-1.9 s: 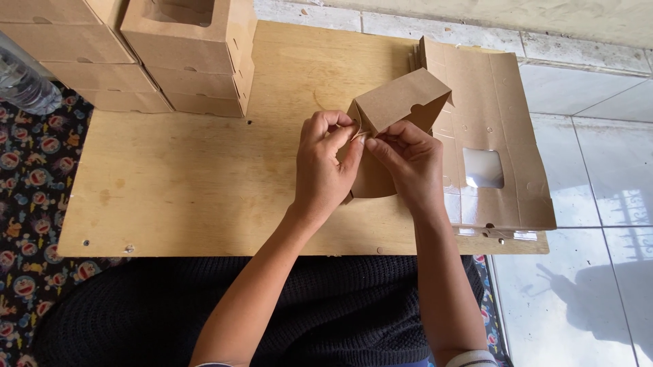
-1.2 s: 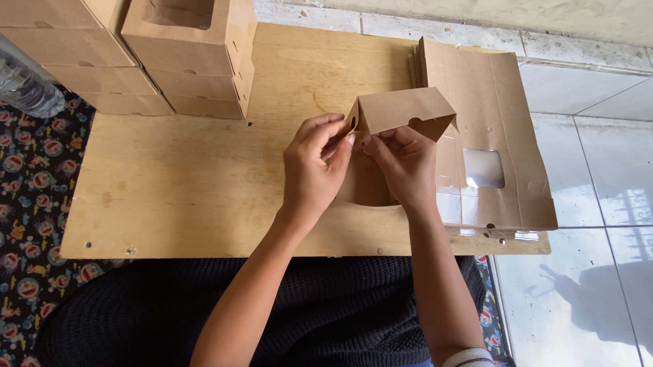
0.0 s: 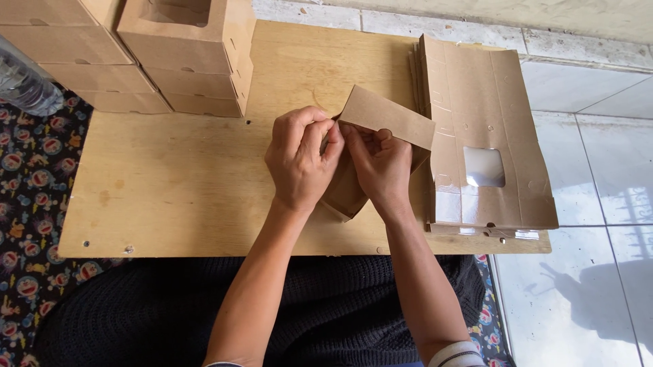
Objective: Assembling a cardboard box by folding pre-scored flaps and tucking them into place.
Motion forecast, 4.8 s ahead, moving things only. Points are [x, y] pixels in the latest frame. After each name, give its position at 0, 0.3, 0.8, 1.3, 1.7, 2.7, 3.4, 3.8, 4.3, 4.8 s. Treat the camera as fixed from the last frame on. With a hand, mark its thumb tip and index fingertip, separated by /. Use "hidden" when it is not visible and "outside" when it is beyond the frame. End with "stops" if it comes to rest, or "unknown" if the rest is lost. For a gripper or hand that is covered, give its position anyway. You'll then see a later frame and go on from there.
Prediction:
brown cardboard box with window: [373, 146] [376, 147] [373, 148] [377, 143] [363, 140] [355, 167] [349, 132] [343, 132] [342, 115] [345, 123]
left hand: [332, 120]/[333, 126] [341, 124]/[327, 110] [333, 129]/[329, 126] [358, 150]/[344, 149] [435, 141]/[453, 135] [416, 107]/[421, 113] [390, 138]/[388, 144] [382, 168]/[365, 151] [355, 136]/[354, 139] [373, 139]/[374, 149]
right hand: [337, 128]/[347, 150] [343, 119]/[349, 148] [352, 136]/[353, 160] [407, 164]/[419, 157] [401, 158]/[410, 159] [388, 142]/[402, 152] [400, 130]/[402, 110] [392, 137]/[397, 135] [388, 143]/[389, 141] [385, 140]/[384, 139]

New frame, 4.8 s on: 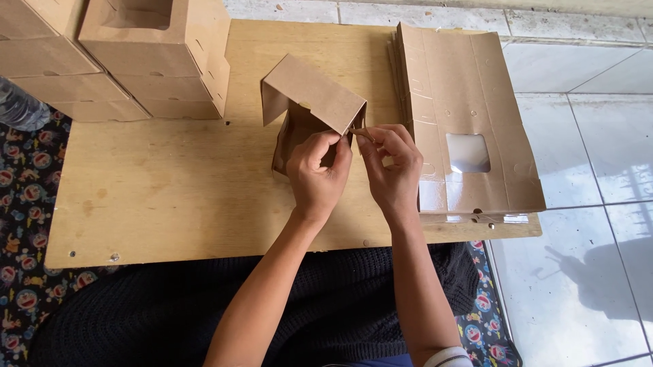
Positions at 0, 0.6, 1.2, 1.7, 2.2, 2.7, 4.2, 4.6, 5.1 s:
brown cardboard box with window: [316, 120] [321, 116] [325, 121] [314, 130] [315, 132] [320, 129] [332, 145] [332, 149] [325, 153]
left hand: [346, 134]/[347, 145] [343, 137]/[352, 133] [345, 145]/[358, 131] [340, 139]/[347, 142] [348, 140]/[347, 145] [352, 143]/[351, 144] [345, 149]/[360, 147] [304, 169]/[273, 149] [287, 134]/[285, 97]
right hand: [359, 135]/[357, 134] [358, 138]/[357, 138] [362, 139]/[359, 140] [361, 142]/[367, 133] [361, 145]/[361, 136] [355, 152]/[371, 127] [368, 139]/[377, 138] [373, 136]/[376, 141] [343, 157]/[367, 120]

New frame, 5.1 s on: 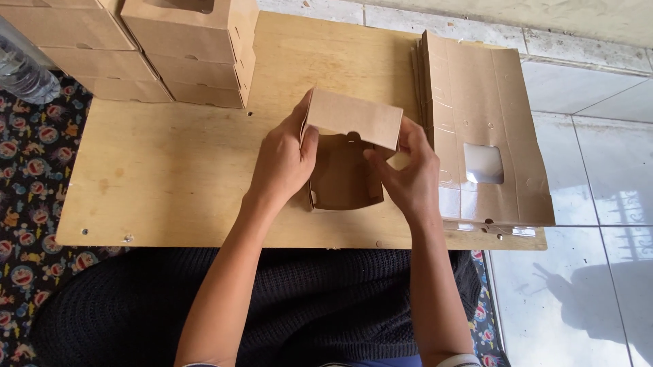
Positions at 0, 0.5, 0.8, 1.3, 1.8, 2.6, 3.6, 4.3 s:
brown cardboard box with window: [349, 149] [347, 148] [346, 152] [344, 173] [344, 186] [343, 145] [355, 155] [355, 174]
left hand: [314, 127]/[315, 90] [297, 153]/[302, 121] [301, 157]/[312, 127] [290, 166]/[300, 135] [279, 184]/[306, 159] [297, 132]/[309, 107] [320, 141]/[325, 126] [290, 162]/[325, 135]
right hand: [365, 154]/[393, 120] [380, 151]/[378, 160] [381, 158]/[384, 159] [381, 173]/[383, 144] [373, 183]/[368, 146] [376, 156]/[378, 145] [392, 154]/[395, 151] [390, 169]/[383, 142]

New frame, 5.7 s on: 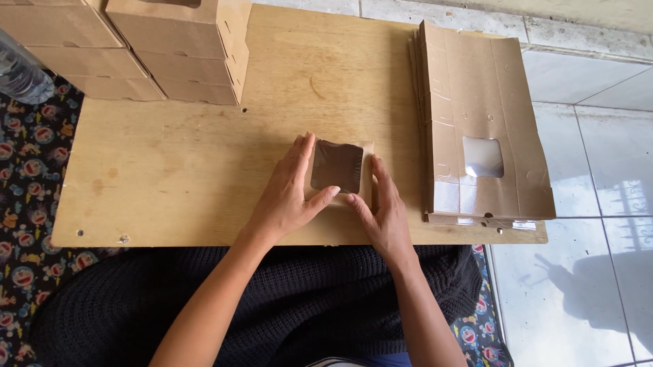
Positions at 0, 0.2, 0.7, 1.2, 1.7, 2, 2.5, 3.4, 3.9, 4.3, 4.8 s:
brown cardboard box with window: [339, 171] [341, 169] [345, 180] [359, 191] [360, 193] [359, 195] [354, 193] [347, 153] [349, 161] [346, 165] [348, 174]
left hand: [339, 189]/[314, 131] [340, 186]/[305, 129] [332, 171]/[322, 137] [339, 186]/[333, 173] [334, 182]/[337, 179] [331, 180]/[335, 177] [357, 188]/[330, 170] [322, 153]/[300, 155] [301, 161]/[336, 148] [307, 174]/[327, 156] [296, 176]/[317, 155]
right hand: [343, 194]/[374, 153] [345, 194]/[381, 150] [363, 200]/[408, 149] [374, 194]/[385, 174] [394, 186]/[396, 181] [392, 181]/[393, 179] [381, 175]/[384, 173] [365, 183]/[388, 150] [379, 187]/[380, 159] [375, 188]/[378, 159] [397, 194]/[388, 160]

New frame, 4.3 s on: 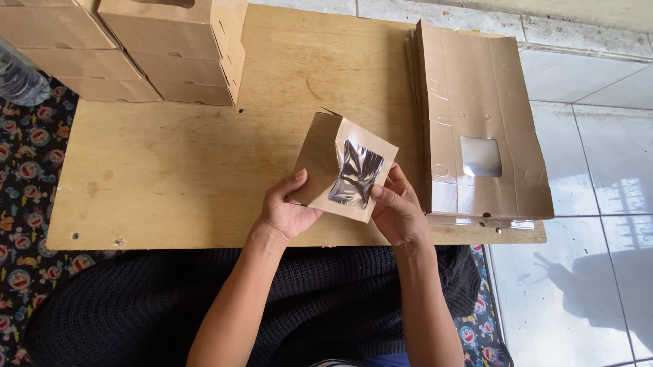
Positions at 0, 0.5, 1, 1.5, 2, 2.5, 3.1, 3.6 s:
brown cardboard box with window: [343, 166] [345, 176] [376, 170] [335, 164] [335, 156] [339, 154] [341, 158] [339, 174]
left hand: [304, 176]/[323, 157] [292, 178]/[313, 156] [302, 141]/[311, 129] [294, 151]/[291, 120] [294, 132]/[292, 113] [318, 146]/[312, 126] [309, 134]/[308, 131] [291, 163]/[310, 133]
right hand: [372, 190]/[374, 160] [394, 195]/[385, 161] [415, 167]/[431, 127] [362, 170]/[400, 114] [352, 143]/[358, 141] [364, 144]/[364, 134] [365, 148]/[376, 144] [370, 160]/[360, 138]

